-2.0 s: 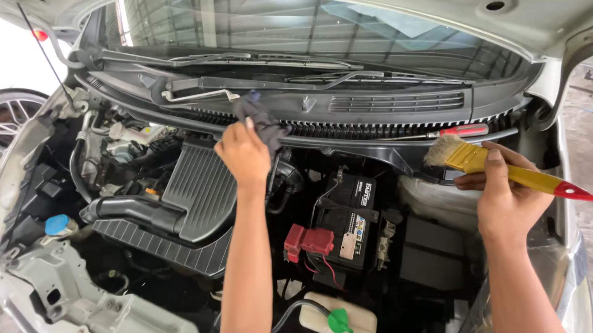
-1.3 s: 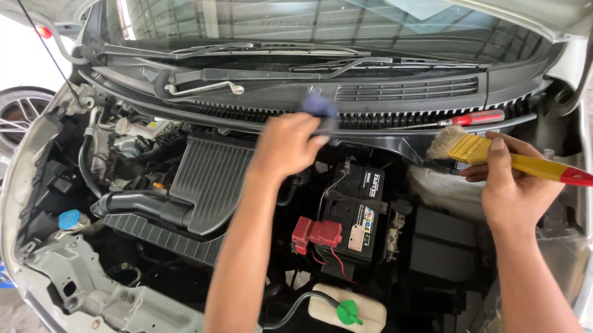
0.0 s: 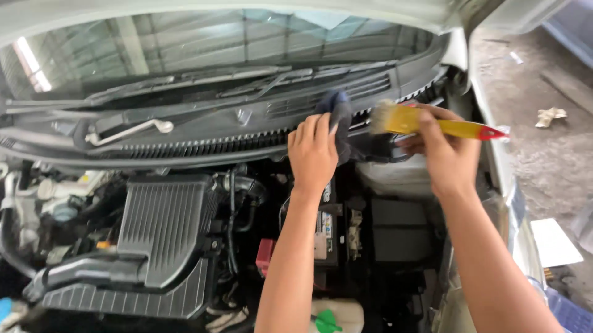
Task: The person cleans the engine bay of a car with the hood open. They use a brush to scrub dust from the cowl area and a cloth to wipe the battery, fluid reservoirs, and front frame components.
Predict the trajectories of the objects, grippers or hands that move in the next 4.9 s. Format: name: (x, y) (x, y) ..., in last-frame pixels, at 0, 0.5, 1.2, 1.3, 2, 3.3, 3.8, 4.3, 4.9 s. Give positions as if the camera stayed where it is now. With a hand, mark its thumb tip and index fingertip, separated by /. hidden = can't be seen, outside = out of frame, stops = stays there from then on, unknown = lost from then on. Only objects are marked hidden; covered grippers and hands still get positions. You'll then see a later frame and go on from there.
yellow paintbrush with red tip: (434, 124) (428, 78) (425, 70) (419, 77) (417, 62) (486, 115) (499, 111) (502, 117) (501, 118)
dark blue-grey cloth: (337, 116) (340, 116) (351, 110) (349, 109) (347, 109) (365, 93) (433, 57) (435, 69) (442, 64)
left hand: (332, 125)/(329, 118) (335, 127)/(329, 122) (353, 124)/(344, 124) (352, 124)/(343, 123) (350, 126)/(342, 124) (367, 104)/(362, 99) (443, 82)/(433, 64) (444, 94)/(432, 77) (451, 85)/(435, 71)
right hand: (423, 114)/(416, 109) (411, 85)/(412, 78) (410, 76)/(411, 67) (410, 76)/(413, 69) (414, 55)/(421, 44) (483, 107)/(488, 93) (489, 99)/(491, 92) (501, 104)/(501, 94) (500, 105)/(500, 96)

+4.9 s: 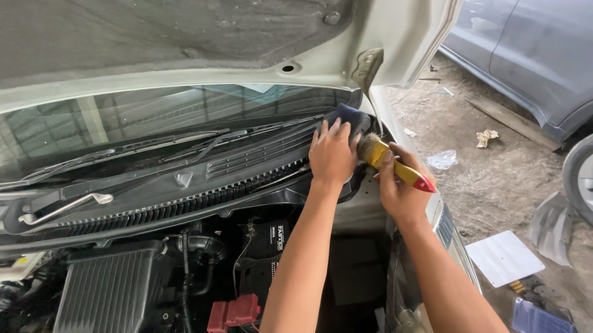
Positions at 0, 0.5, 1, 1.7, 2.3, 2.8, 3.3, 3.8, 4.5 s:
yellow paintbrush with red tip: (394, 164) (394, 166) (387, 171) (351, 195) (347, 214) (351, 212) (350, 212) (361, 205) (358, 207)
dark blue-grey cloth: (349, 120) (325, 143) (329, 176) (292, 221) (280, 200) stops
left hand: (359, 136)/(347, 125) (332, 164)/(323, 150) (324, 205)/(328, 186) (294, 232)/(282, 213) (281, 218)/(271, 200) stops
right hand: (389, 154)/(390, 146) (389, 156)/(390, 146) (384, 163)/(384, 154) (337, 192)/(338, 185) (336, 212)/(339, 193) (338, 214)/(339, 193) (338, 214)/(338, 192) (347, 207)/(351, 185) (348, 210)/(350, 185)

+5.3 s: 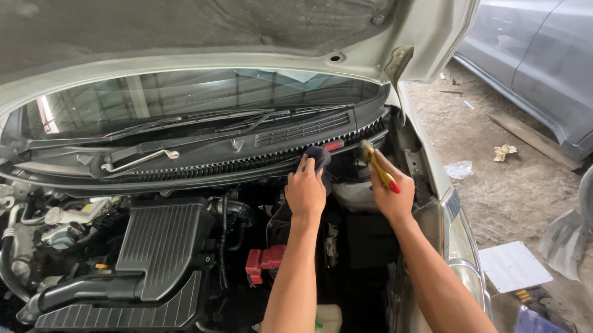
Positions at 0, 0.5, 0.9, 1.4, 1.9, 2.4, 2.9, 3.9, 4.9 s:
yellow paintbrush with red tip: (379, 166) (377, 168) (379, 167) (376, 169) (377, 168) (383, 164) (385, 164) (386, 166) (392, 156)
right hand: (372, 168)/(374, 149) (369, 169)/(372, 152) (371, 169)/(375, 151) (364, 171)/(368, 152) (367, 171)/(371, 152) (374, 166)/(378, 147) (374, 165)/(381, 147) (378, 166)/(383, 152) (379, 156)/(385, 145)

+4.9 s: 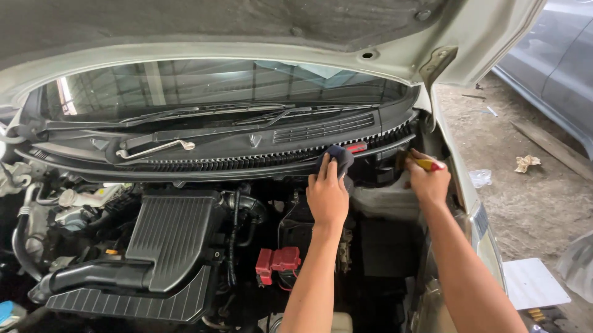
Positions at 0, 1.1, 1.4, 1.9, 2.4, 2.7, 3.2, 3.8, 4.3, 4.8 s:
yellow paintbrush with red tip: (419, 163) (418, 165) (412, 172) (367, 184) (363, 190) (362, 185) (407, 170) (419, 163) (424, 162) (433, 162)
dark blue-grey cloth: (339, 158) (338, 161) (339, 160) (339, 159) (339, 160) (337, 161) (343, 166) (361, 173) (369, 177) (385, 168)
left hand: (339, 175)/(332, 162) (337, 180)/(332, 165) (337, 179)/(332, 164) (336, 178)/(331, 162) (336, 179)/(331, 163) (334, 177)/(331, 163) (338, 190)/(336, 169) (359, 182)/(356, 175) (367, 187)/(367, 183) (404, 185)/(409, 168)
right hand: (405, 162)/(411, 151) (408, 162)/(412, 152) (404, 176)/(408, 174) (374, 195)/(370, 182) (367, 198)/(360, 184) (362, 191)/(351, 176) (396, 175)/(396, 156) (410, 163)/(413, 148) (415, 161)/(419, 146) (424, 158)/(428, 145)

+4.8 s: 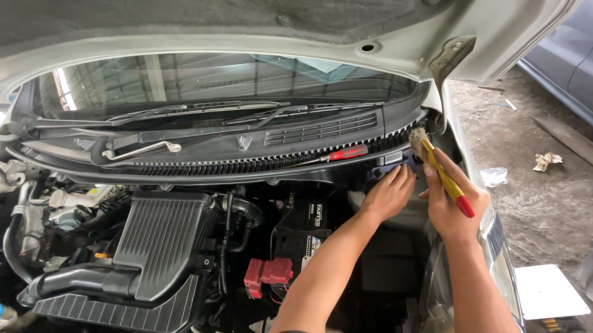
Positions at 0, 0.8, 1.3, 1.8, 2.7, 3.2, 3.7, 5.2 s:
yellow paintbrush with red tip: (440, 171) (446, 170) (448, 169) (450, 169) (381, 217) (371, 254) (365, 266) (384, 245)
dark blue-grey cloth: (387, 171) (392, 171) hidden hidden (310, 255) stops
left hand: (408, 191)/(414, 172) (433, 180)/(420, 163) (427, 172)/(421, 165) (431, 176)/(426, 164) (307, 274)/(315, 250) (310, 278)/(314, 257) stops
right hand: (430, 167)/(435, 150) (435, 164)/(443, 149) (438, 164)/(446, 147) (436, 163)/(447, 147) (365, 227)/(376, 217) (364, 261)/(367, 260) (358, 272)/(354, 266) (379, 250)/(381, 246)

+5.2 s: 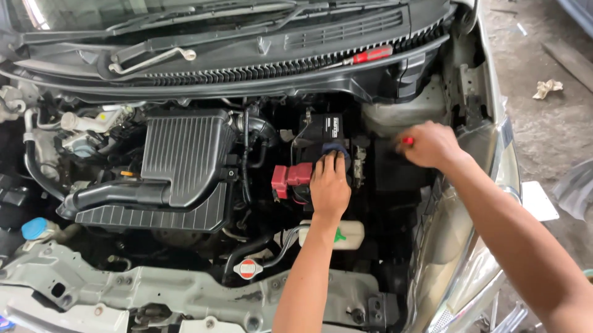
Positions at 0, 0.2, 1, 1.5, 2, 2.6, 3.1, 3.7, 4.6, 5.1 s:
yellow paintbrush with red tip: (403, 142) (405, 157) (406, 149) (424, 118) (425, 117) (420, 117) (423, 117) (432, 114) stops
dark blue-grey cloth: (335, 154) (336, 154) (336, 153) (393, 150) (396, 145) (397, 144) hidden hidden (407, 143) hidden
left hand: (337, 169)/(340, 154) (337, 170)/(340, 154) (338, 170)/(341, 154) (402, 172)/(405, 152) (410, 162)/(393, 143) (411, 161)/(392, 142) (422, 166)/(422, 146) (416, 154)/(417, 139) (407, 162)/(406, 146) (423, 176)/(434, 167)
right hand: (399, 146)/(399, 145) (402, 170)/(406, 165) (402, 156)/(412, 150) (418, 119)/(418, 110) (417, 118)/(416, 109) (412, 119)/(412, 113) (414, 118)/(413, 111) (421, 115)/(419, 107) stops

